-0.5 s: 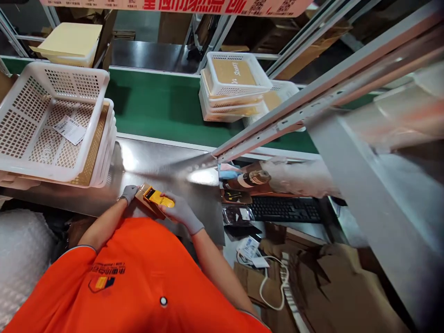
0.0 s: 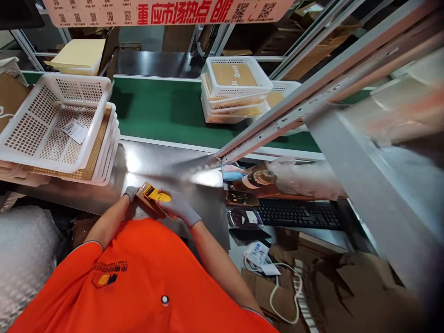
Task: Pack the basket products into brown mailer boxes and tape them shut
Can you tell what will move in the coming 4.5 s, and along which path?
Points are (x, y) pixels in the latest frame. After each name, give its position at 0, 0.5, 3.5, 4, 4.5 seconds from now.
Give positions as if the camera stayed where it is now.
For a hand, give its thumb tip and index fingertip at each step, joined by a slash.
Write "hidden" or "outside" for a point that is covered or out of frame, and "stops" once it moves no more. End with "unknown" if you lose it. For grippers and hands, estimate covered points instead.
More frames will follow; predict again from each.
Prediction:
small brown mailer box: hidden (151, 202) (138, 186) stops
yellow tape dispenser: (158, 196) (165, 203) (203, 224) stops
white perforated plastic basket: (55, 120) (55, 120) hidden (190, 177) (190, 177)
white shipping label: (76, 130) (76, 130) hidden (163, 174) (149, 175)
right hand: (158, 203)/(157, 194) (171, 215)/(169, 205) unknown

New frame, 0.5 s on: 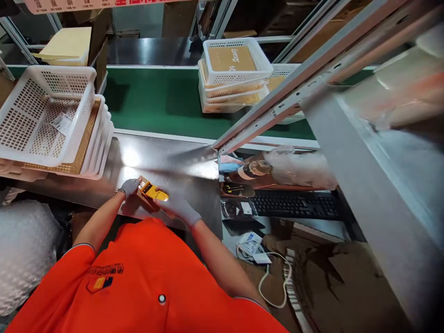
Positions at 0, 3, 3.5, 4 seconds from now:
small brown mailer box: (146, 194) (133, 179) stops
yellow tape dispenser: (157, 194) (194, 214) stops
white perforated plastic basket: (44, 113) hidden (185, 168) (185, 168)
white shipping label: (62, 123) hidden (155, 166) (141, 168)
left hand: (140, 179)/(140, 187) (128, 185)/(125, 180) (158, 176)/(158, 177) (146, 178)/(145, 180)

